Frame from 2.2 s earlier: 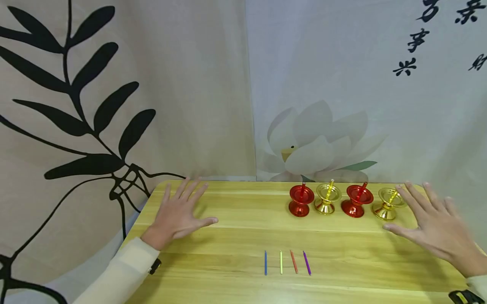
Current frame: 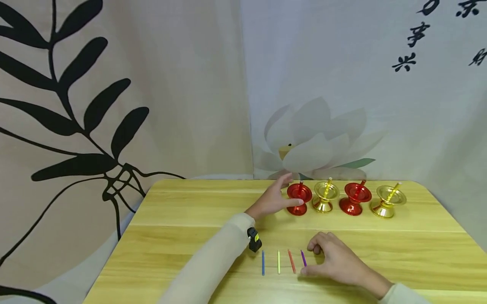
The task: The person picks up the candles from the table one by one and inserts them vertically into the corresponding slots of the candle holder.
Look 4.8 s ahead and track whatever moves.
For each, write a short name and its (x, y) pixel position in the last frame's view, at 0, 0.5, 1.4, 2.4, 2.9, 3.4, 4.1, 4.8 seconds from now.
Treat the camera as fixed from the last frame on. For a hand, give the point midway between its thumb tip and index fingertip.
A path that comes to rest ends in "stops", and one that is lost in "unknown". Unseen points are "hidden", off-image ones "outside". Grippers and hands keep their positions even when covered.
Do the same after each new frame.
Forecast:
red candle holder: (298, 198) (299, 199) (285, 204) (268, 208) stops
purple candle: (304, 260) (304, 260) (304, 259) (300, 249) (285, 213) (274, 188) (269, 183) (268, 184)
left hand: (293, 186) (295, 191) (282, 198) (264, 201) stops
right hand: (299, 260) (298, 264) (300, 264) (302, 255) (283, 221) (270, 196) (264, 189) (264, 190)

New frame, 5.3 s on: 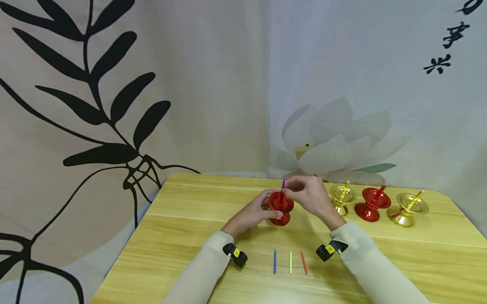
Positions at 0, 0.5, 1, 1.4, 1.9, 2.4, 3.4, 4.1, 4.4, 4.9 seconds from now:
red candle holder: (280, 208) (276, 207) (263, 205) (256, 203) stops
gold candle holder: (341, 198) (341, 198) (341, 198) (341, 198) (340, 202) (330, 203) (305, 206) (291, 209) stops
purple candle: (283, 184) (278, 185) (263, 182) (255, 180) stops
left hand: (277, 201) (272, 201) (259, 198) (251, 197) (244, 206) (262, 226) (290, 199) (289, 201) stops
right hand: (279, 189) (303, 197) (342, 197) (343, 194) (338, 194) (329, 197) (303, 200) (298, 207) (301, 223) (298, 262)

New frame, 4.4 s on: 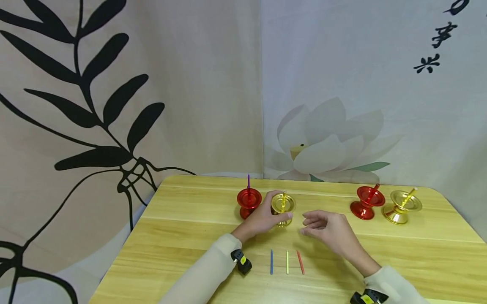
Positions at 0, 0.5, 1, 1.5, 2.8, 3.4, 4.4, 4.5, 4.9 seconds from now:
orange-red candle: (301, 262) (301, 262) (296, 260) (298, 259) (292, 203) (287, 182) stops
right hand: (297, 223) (295, 261) (294, 263) (300, 264) (285, 210) (282, 187) (280, 188) (280, 188) (288, 191)

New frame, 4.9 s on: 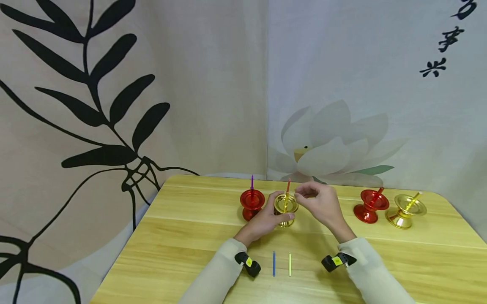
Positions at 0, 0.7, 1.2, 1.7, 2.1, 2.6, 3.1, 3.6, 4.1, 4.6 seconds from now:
red candle holder: (371, 205) (371, 205) (371, 205) (367, 205) (358, 206) (348, 207) (344, 207) (340, 208) (336, 209) (328, 207)
blue candle: (274, 263) (274, 263) (274, 263) (274, 263) (274, 263) (274, 263) (277, 258) (278, 256) (281, 241) (300, 218)
left hand: (284, 202) (282, 198) (280, 199) (278, 211) (273, 239) (271, 267) (269, 263) (267, 256) (272, 244) (294, 223)
right hand: (292, 193) (357, 203) (374, 198) (366, 197) (357, 198) (346, 199) (342, 200) (338, 201) (334, 201) (325, 200)

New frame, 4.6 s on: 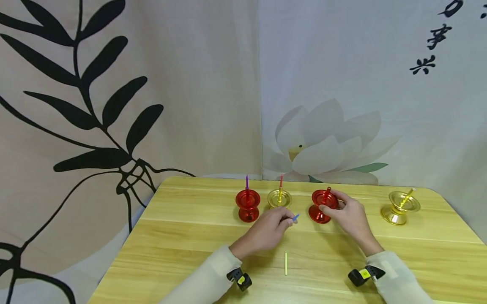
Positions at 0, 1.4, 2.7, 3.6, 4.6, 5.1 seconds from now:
red candle holder: (323, 205) (315, 206) (315, 206) (315, 206) (311, 205) (311, 204)
blue candle: (295, 217) (319, 177) (319, 179) (317, 183) stops
left hand: (289, 222) (315, 179) (315, 181) (312, 187) (284, 265) (283, 263)
right hand: (320, 198) (309, 197) (309, 197) (309, 197) (309, 197) (344, 196)

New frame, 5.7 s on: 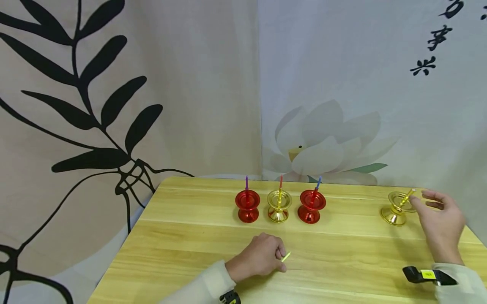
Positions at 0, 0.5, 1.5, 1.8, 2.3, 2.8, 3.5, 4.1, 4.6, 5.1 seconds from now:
gold candle holder: (399, 207) (399, 207) (374, 207) (365, 207) (356, 207) (351, 207) (348, 210) stops
yellow candle: (286, 257) (287, 258) (289, 251) (296, 241) (317, 221) (340, 201) (349, 184) stops
left hand: (281, 264) (279, 262) (280, 253) (288, 244) (310, 224) (335, 206) (345, 188) stops
right hand: (408, 195) (400, 198) (373, 199) (363, 199) (353, 199) (348, 200) (341, 202) stops

